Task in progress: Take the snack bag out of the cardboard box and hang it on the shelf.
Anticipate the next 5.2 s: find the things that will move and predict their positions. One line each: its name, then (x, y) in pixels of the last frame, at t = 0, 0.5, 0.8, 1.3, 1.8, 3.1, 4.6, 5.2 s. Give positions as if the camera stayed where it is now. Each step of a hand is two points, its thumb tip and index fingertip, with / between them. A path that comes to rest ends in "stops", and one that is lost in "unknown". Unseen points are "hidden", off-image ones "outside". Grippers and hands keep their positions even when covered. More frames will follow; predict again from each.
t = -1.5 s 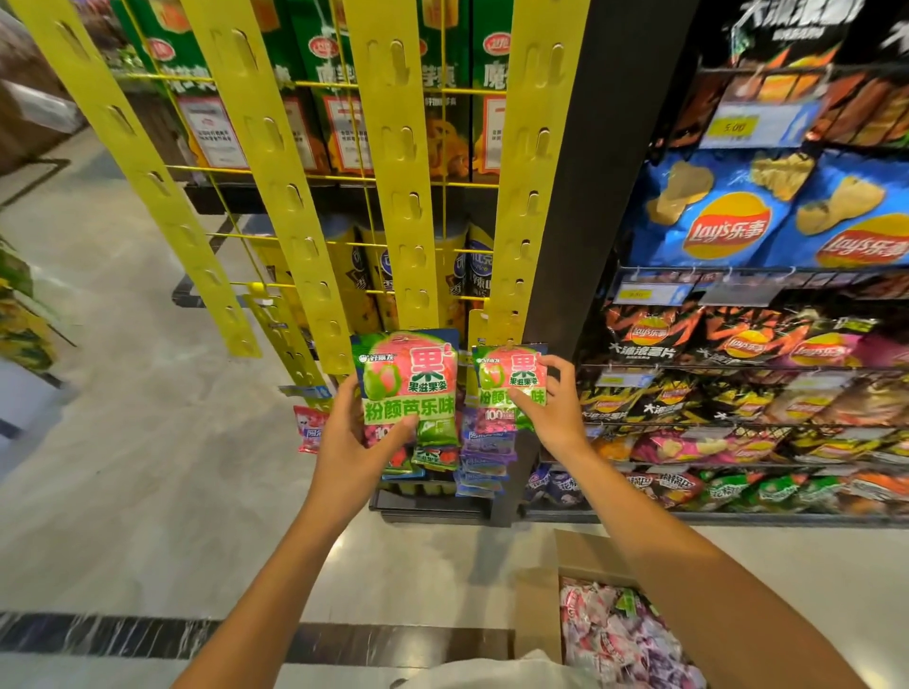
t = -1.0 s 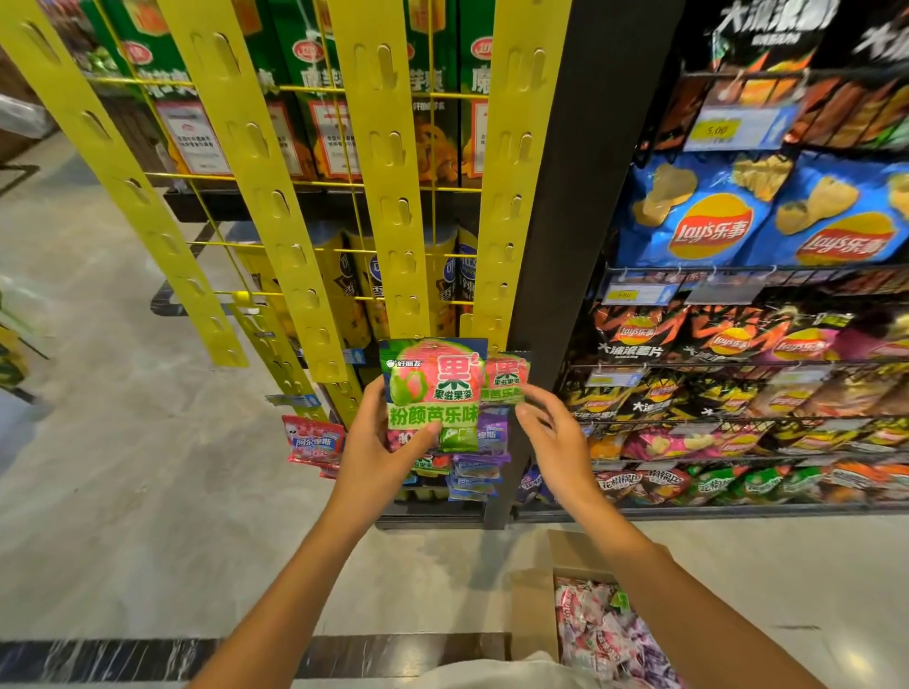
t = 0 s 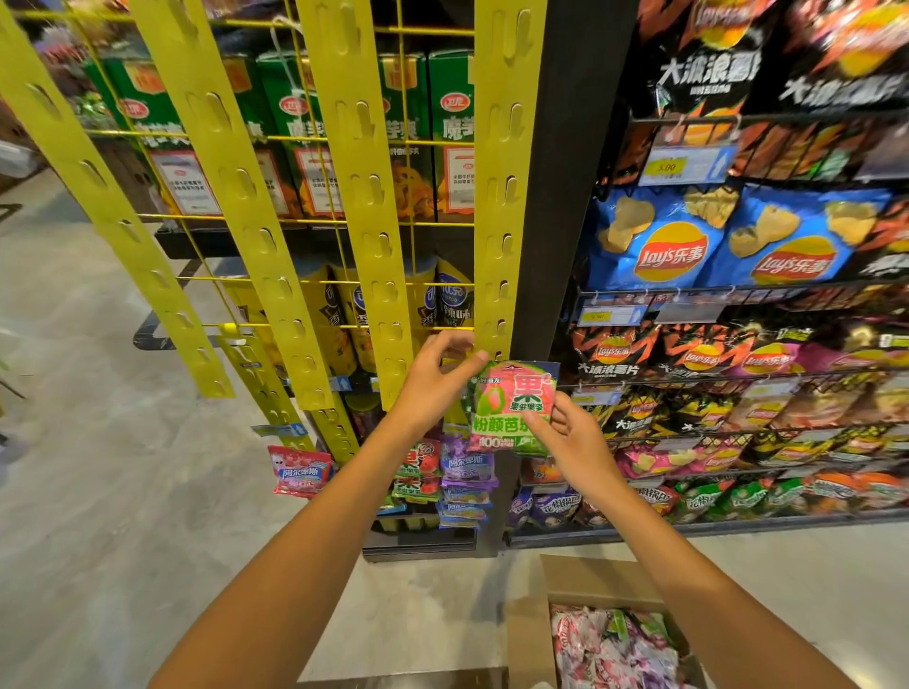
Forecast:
green and pink guava candy bag: (513, 406) (506, 412) (499, 426) (487, 390) stops
white and pink lychee candy bag: hidden hidden hidden hidden hidden (615, 665) (558, 629) (579, 644)
white and pink lychee candy bag: hidden hidden hidden hidden hidden (597, 631) (591, 630) (638, 631)
left hand: (483, 355)/(477, 342) (479, 377)/(483, 368) (474, 389)/(486, 368) (462, 494)/(474, 447) (575, 586)/(549, 570) (587, 675)/(581, 655) (562, 636)/(556, 623) (585, 653)/(581, 635)
right hand: (524, 414)/(524, 389) (519, 414)/(514, 398) (510, 428)/(509, 415) (542, 526)/(559, 497) (697, 641)/(698, 621) (627, 678)/(632, 658) (595, 637)/(598, 642) (641, 639)/(643, 636)

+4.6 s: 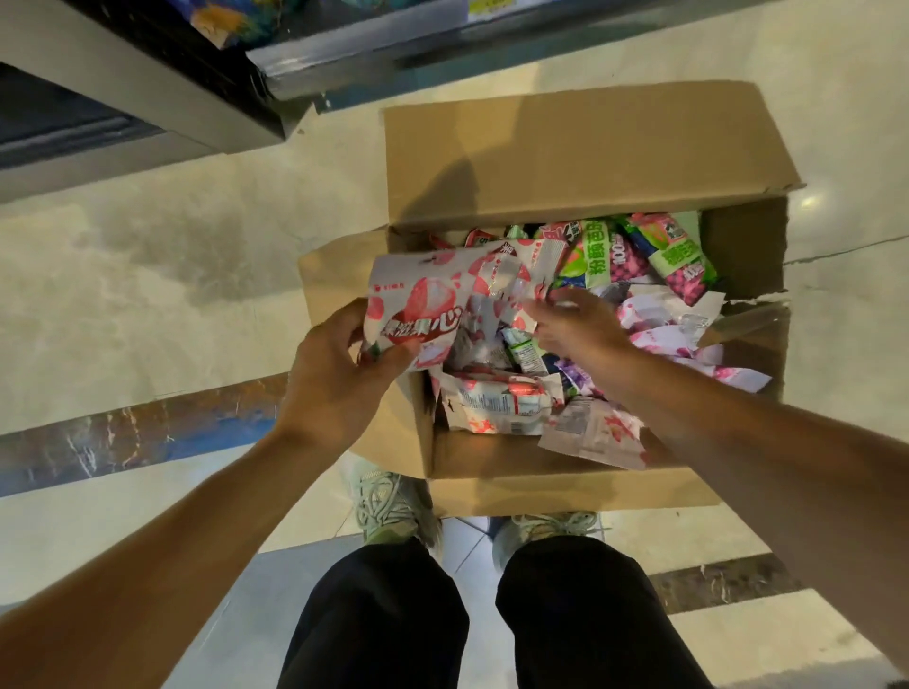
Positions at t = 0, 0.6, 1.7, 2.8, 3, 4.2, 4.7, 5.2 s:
white and pink lychee candy bag: (419, 305) (458, 372) hidden hidden hidden hidden hidden hidden
white and pink lychee candy bag: (514, 284) (668, 319) hidden hidden hidden hidden hidden hidden
left hand: (413, 341)/(400, 305) (456, 429)/(445, 378) unknown
right hand: (521, 302)/(530, 307) (680, 349)/(686, 329) unknown

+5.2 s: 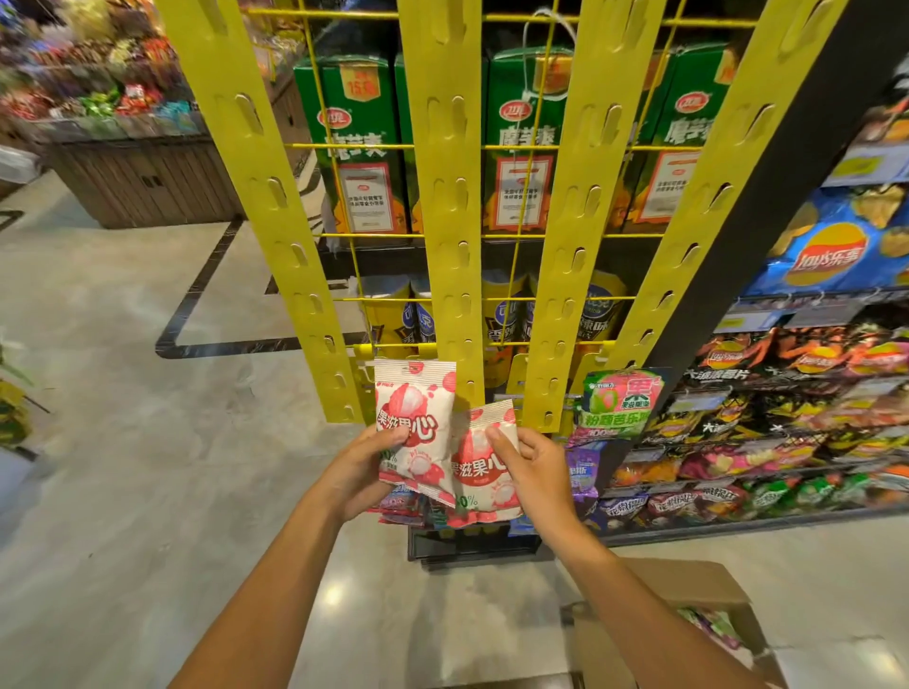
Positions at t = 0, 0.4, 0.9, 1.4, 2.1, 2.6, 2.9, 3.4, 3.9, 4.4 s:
white and pink lychee candy bag: (416, 428) (423, 435) (439, 447) (478, 465) (474, 467) (449, 413) (449, 413) (449, 413) hidden hidden
white and pink lychee candy bag: (483, 466) (493, 489) hidden hidden hidden (454, 447) (454, 447) (454, 447) hidden hidden
left hand: (422, 446)/(434, 422) (430, 457)/(438, 430) (447, 462)/(441, 445) (456, 461)/(434, 408) (443, 425)/(446, 415) (406, 459)/(397, 409) (435, 546)/(442, 501) outside outside outside
right hand: (489, 433)/(488, 444) (497, 446)/(499, 470) (511, 469)/(522, 452) (502, 468)/(498, 450) (492, 458)/(487, 442) (511, 531)/(523, 496) (573, 605)/(577, 563) outside outside outside

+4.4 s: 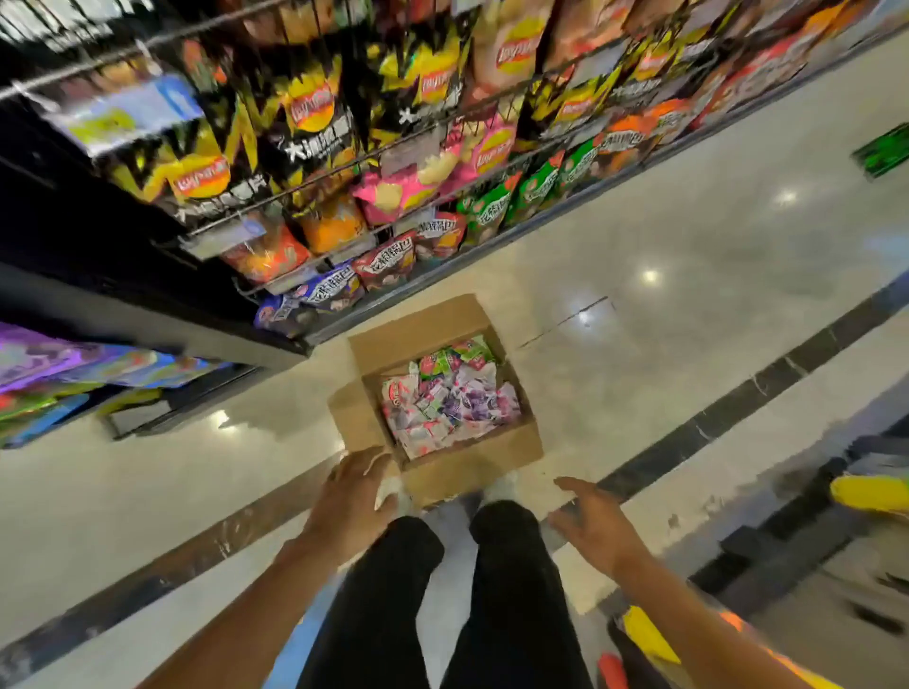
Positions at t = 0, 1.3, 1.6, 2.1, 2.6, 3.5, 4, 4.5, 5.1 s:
white and purple grape candy bag: hidden (469, 417) (456, 417) (443, 421) (442, 429) (322, 468) outside hidden hidden
white and purple grape candy bag: hidden (492, 398) (492, 398) (492, 409) (489, 410) (474, 439) outside hidden hidden
left hand: (393, 514)/(389, 479) (465, 428)/(468, 404) (448, 425)/(452, 413) (439, 429)/(440, 420) (442, 436)/(440, 430) (328, 489)/(333, 473) outside/(190, 651) unknown
right hand: (549, 519)/(557, 486) (472, 416)/(467, 412) (489, 410)/(492, 395) (501, 421)/(513, 405) (495, 414)/(499, 413) (498, 415)/(508, 397) (517, 679)/(505, 596) unknown

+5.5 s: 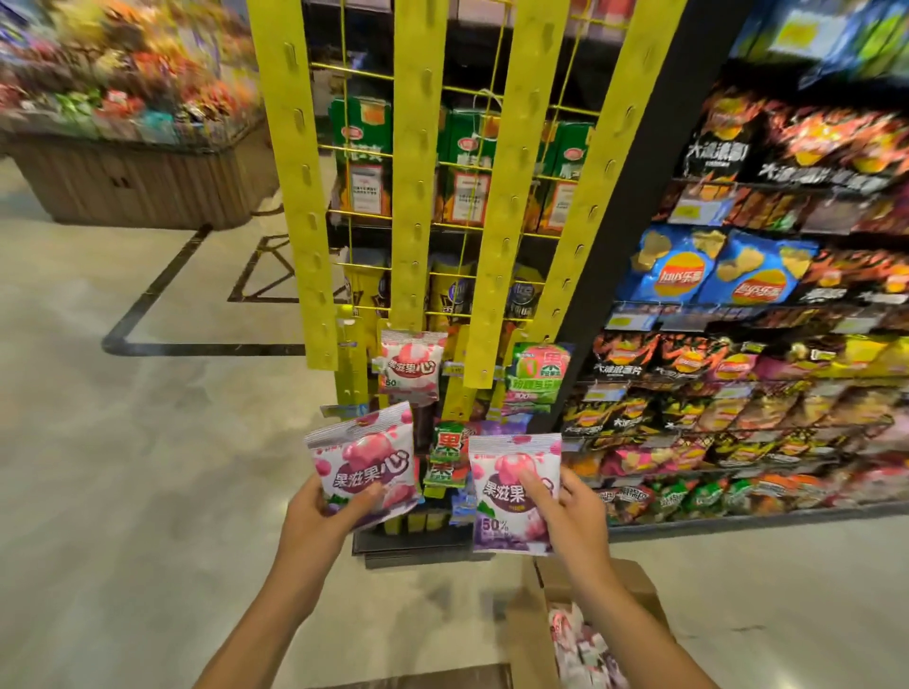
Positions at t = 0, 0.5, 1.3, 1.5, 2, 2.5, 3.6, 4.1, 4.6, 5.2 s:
white and purple grape candy bag: (365, 466) (413, 385) (440, 375) (438, 374) (464, 394) (484, 399) (479, 405) (478, 379) stops
white and purple grape candy bag: (514, 492) (511, 412) (490, 408) (491, 423) hidden hidden hidden hidden (487, 404) hidden
left hand: (379, 493)/(369, 471) (444, 384)/(427, 388) (454, 370)/(453, 370) (455, 374)/(457, 374) (462, 388)/(459, 381) (460, 355)/(461, 332) (465, 368)/(472, 353) (435, 437)/(448, 401) (574, 602)/(555, 572) (667, 637)/(633, 630)
right hand: (522, 476)/(522, 471) (517, 395)/(514, 398) (493, 387)/(493, 392) (492, 403)/(495, 412) (518, 383)/(515, 382) (496, 400)/(497, 382) (494, 397)/(508, 387) (529, 497)/(533, 474) (681, 678)/(670, 660) outside

